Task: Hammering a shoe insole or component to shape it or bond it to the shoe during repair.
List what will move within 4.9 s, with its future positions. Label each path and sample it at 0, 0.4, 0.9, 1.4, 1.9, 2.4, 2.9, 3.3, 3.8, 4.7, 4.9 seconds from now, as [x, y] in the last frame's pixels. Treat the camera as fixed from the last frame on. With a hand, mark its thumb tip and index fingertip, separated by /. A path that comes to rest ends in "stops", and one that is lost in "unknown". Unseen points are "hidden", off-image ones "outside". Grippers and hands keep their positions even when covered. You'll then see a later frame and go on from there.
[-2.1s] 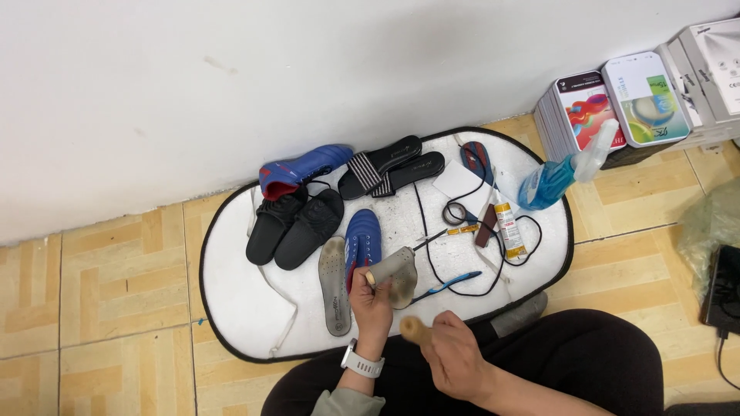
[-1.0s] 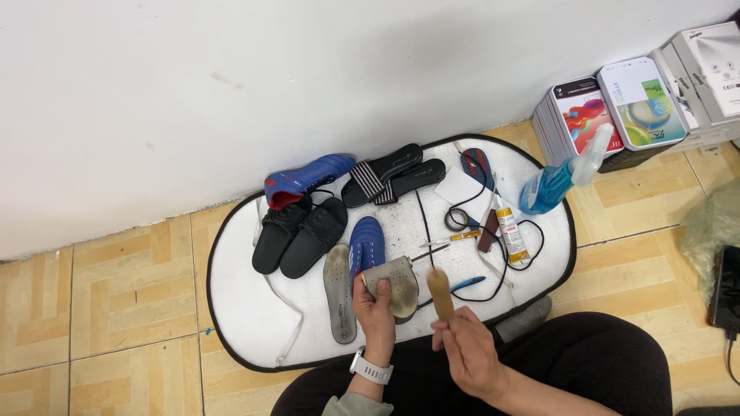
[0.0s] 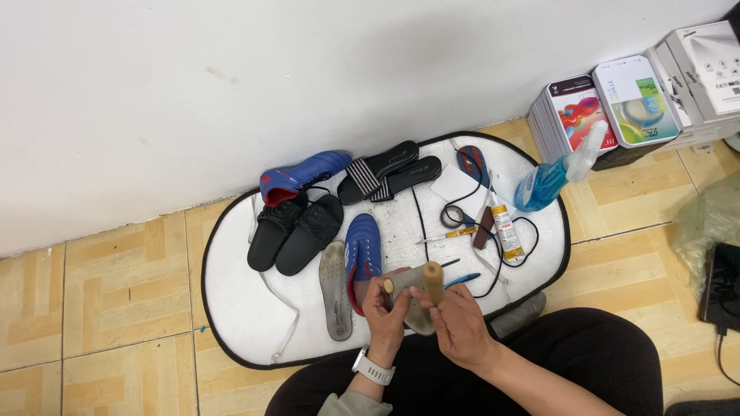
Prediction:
worn gray insole: [413, 296] [415, 298] [379, 282] [384, 286] [391, 274] [391, 275] [385, 275] [384, 282] [396, 274] [390, 276] [387, 273]
wooden-handled awl: [435, 285] [429, 264] [397, 276] [396, 279] [405, 309] [415, 314] [415, 303] [403, 271] [388, 283] [424, 310] [417, 303]
wooden-handled tool with dark metal shaft: [421, 273] [443, 279] [402, 252] [404, 254] [408, 255] [407, 254] [406, 253] [406, 252] [411, 254] [406, 252] [404, 251]
left hand: [406, 287]/[397, 287] [416, 291]/[403, 270] [382, 277]/[369, 268] [381, 276]/[370, 267] [383, 279]/[373, 265] [383, 279]/[376, 266] [380, 277]/[375, 264] [376, 277]/[371, 263] [380, 288]/[378, 266] [379, 277]/[374, 267] [379, 277]/[372, 268]
right hand: [434, 311]/[419, 296] [434, 300]/[422, 298] [427, 318]/[416, 315] [426, 324]/[415, 316] [426, 334]/[421, 341] [425, 335]/[419, 338] [431, 326]/[424, 322] [428, 316]/[418, 305] [420, 328]/[410, 318] [434, 335]/[419, 329] [429, 331]/[418, 324]

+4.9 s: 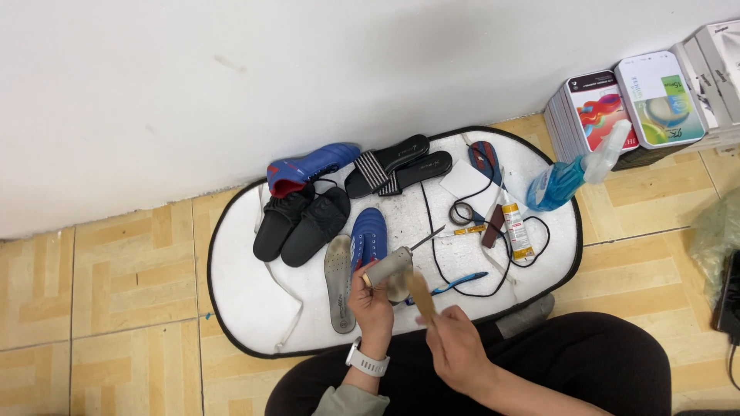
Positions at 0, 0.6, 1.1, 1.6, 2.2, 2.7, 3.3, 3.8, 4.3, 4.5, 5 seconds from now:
worn gray insole: [394, 272] [391, 277] [398, 271] [405, 278] [396, 279] [391, 286] [420, 302] [419, 299] [393, 279] [396, 282] [404, 284]
wooden-handled awl: [424, 303] [409, 272] [417, 314] [445, 251] [434, 284] [409, 279] [418, 271] [422, 254] [422, 295] [419, 270] [448, 236]
wooden-handled tool with dark metal shaft: [412, 250] [413, 246] [416, 254] [425, 257] [411, 252] [416, 259] [447, 274] [429, 266] [413, 259] [421, 254] [405, 251]
left hand: [385, 275]/[379, 266] [385, 275]/[378, 267] [389, 277]/[386, 270] [396, 277]/[381, 256] [382, 277]/[374, 268] [381, 278]/[377, 271] [416, 289]/[406, 291] [425, 288]/[411, 273] [397, 278]/[384, 267] [394, 277]/[382, 265] [390, 280]/[377, 274]
right hand: [435, 332]/[424, 324] [434, 323]/[421, 315] [432, 342]/[419, 334] [457, 306]/[444, 296] [449, 328]/[439, 324] [431, 325]/[421, 315] [438, 307]/[423, 304] [443, 299]/[424, 290] [440, 329]/[428, 326] [442, 315]/[432, 314] [462, 285]/[448, 287]

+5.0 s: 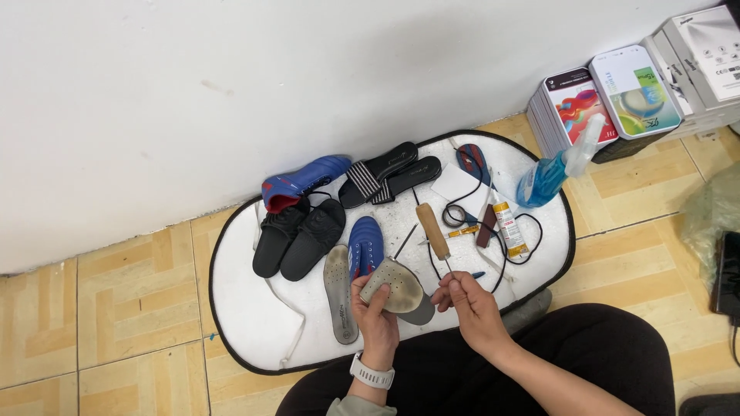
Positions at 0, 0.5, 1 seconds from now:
worn gray insole: [398, 288] [409, 283] [430, 295]
wooden-handled awl: [436, 238] [416, 248] [418, 237]
wooden-handled tool with dark metal shaft: [397, 255] [400, 247] [438, 258]
left hand: [383, 284]/[370, 279] [400, 287]/[383, 283] [419, 290]/[414, 265]
right hand: [453, 284]/[440, 287] [440, 290]/[428, 297] [451, 272]/[441, 282]

